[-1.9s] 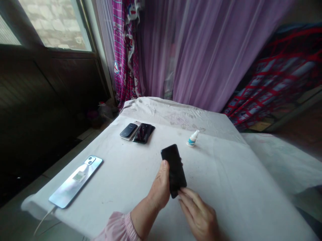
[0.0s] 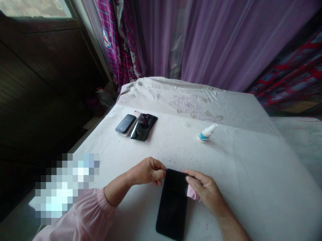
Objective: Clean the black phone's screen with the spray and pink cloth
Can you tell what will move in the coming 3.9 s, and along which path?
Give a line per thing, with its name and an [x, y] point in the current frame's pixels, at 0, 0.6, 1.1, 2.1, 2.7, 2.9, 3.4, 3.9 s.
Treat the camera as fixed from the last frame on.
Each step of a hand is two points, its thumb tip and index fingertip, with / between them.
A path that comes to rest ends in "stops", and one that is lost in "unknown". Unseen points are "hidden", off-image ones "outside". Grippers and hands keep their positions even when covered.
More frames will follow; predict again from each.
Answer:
black phone with teal back: [173, 204] [175, 205] [166, 203] [165, 201] [166, 197] stops
pink cloth: [193, 193] [197, 195] [194, 199] [192, 199] [194, 195] [193, 195] [192, 200] [198, 203]
left hand: [167, 177]/[167, 181] [173, 175]/[171, 180] [177, 171]/[173, 178] [176, 171]/[173, 178] [177, 170]/[173, 177] [176, 170]/[173, 176] [176, 169]/[172, 175] [179, 175]/[172, 180]
right hand: [186, 177]/[179, 174] [189, 180]/[180, 177] [187, 185]/[176, 179] [187, 185]/[176, 177] [188, 183]/[178, 176] [188, 183]/[179, 177] [187, 185]/[182, 190] [192, 187]/[182, 189]

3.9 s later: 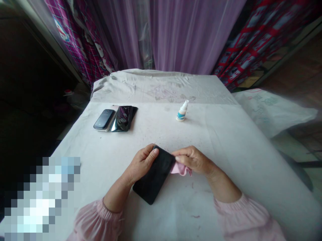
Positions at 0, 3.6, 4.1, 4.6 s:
black phone with teal back: [154, 175] [140, 177] [169, 157] [160, 156]
pink cloth: [181, 169] [150, 149] [187, 137] [178, 137]
right hand: [174, 158]/[167, 163] [146, 146]/[145, 143] [183, 133]/[183, 133] [176, 135]/[174, 132]

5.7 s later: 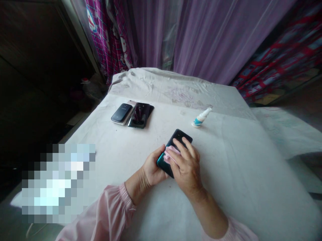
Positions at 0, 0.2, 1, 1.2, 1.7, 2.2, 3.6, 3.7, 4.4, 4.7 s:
black phone with teal back: [175, 153] [175, 150] [181, 163] [182, 163] [181, 154] [179, 161] [182, 162] [184, 162] [185, 165] [185, 165]
pink cloth: [171, 154] [165, 163] [206, 139] [206, 143] [202, 148] [206, 149] [185, 150] stops
left hand: [165, 147]/[176, 151] [165, 146]/[178, 151] [181, 174]/[188, 155] [183, 185]/[189, 156] [174, 167]/[184, 152] [181, 184]/[186, 165] [175, 160]/[170, 149] [179, 161]/[176, 154] [181, 161]/[179, 166] [182, 161]/[180, 166]
right hand: [171, 156]/[166, 150] [167, 165]/[161, 159] [209, 138]/[205, 133] [209, 144]/[205, 137] [207, 147]/[200, 140] [210, 143]/[208, 140] [188, 151]/[182, 144] stops

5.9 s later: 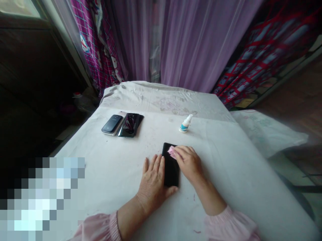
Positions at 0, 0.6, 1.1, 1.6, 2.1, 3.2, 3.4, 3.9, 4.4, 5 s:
pink cloth: [173, 152] [168, 161] [168, 147] [172, 143] [162, 155] [168, 160] [182, 151] [179, 156] [186, 147] [178, 180]
left hand: [177, 187]/[166, 158] [175, 187]/[164, 156] [170, 186]/[163, 155] [165, 182]/[158, 157] [164, 184]/[158, 160] [162, 180]/[159, 160] [162, 180]/[159, 160] [162, 179]/[159, 159] [159, 178]/[161, 157] [162, 173]/[163, 162]
right hand: [176, 151]/[172, 148] [172, 158]/[167, 158] [170, 145]/[167, 147] [173, 141]/[172, 143] [165, 152]/[162, 152] [172, 158]/[168, 155] [184, 150]/[180, 148] [181, 156]/[177, 154] [189, 145]/[183, 144] [182, 176]/[176, 174]

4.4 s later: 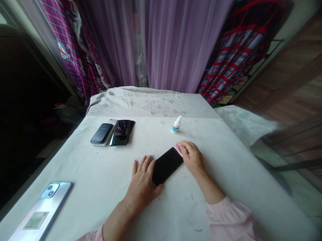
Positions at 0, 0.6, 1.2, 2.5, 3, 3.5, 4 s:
black phone with teal back: [167, 166] [163, 172] stops
pink cloth: [179, 148] [175, 183] [165, 153] [160, 152] [156, 156] [150, 161] [151, 159]
left hand: [156, 184]/[156, 162] [159, 178]/[158, 167] [175, 195]/[165, 171] [170, 192]/[165, 174] [167, 189]/[165, 176] stops
right hand: [181, 146]/[176, 145] [178, 178]/[172, 177] [168, 151]/[163, 153] [162, 151]/[158, 153] [156, 155]/[153, 156] [152, 160]/[149, 163] [152, 157]/[148, 159]

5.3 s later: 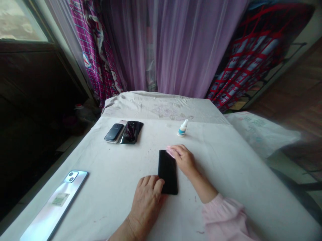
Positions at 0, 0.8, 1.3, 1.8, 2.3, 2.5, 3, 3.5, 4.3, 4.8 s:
pink cloth: [172, 152] [163, 163] stops
glossy black phone: [131, 132] [131, 132] [131, 132] [130, 128] [134, 129] [133, 129] [136, 129] stops
left hand: [162, 195]/[163, 186] [160, 184]/[158, 174] [136, 140]/[125, 132] [128, 137]/[125, 129] [135, 139]/[129, 131] [142, 139]/[130, 130] [137, 138]/[133, 128] [137, 139]/[134, 128] [142, 138]/[137, 128] [122, 136]/[109, 129]
right hand: [174, 150]/[170, 149] [166, 161]/[160, 160] [167, 164]/[160, 161] stops

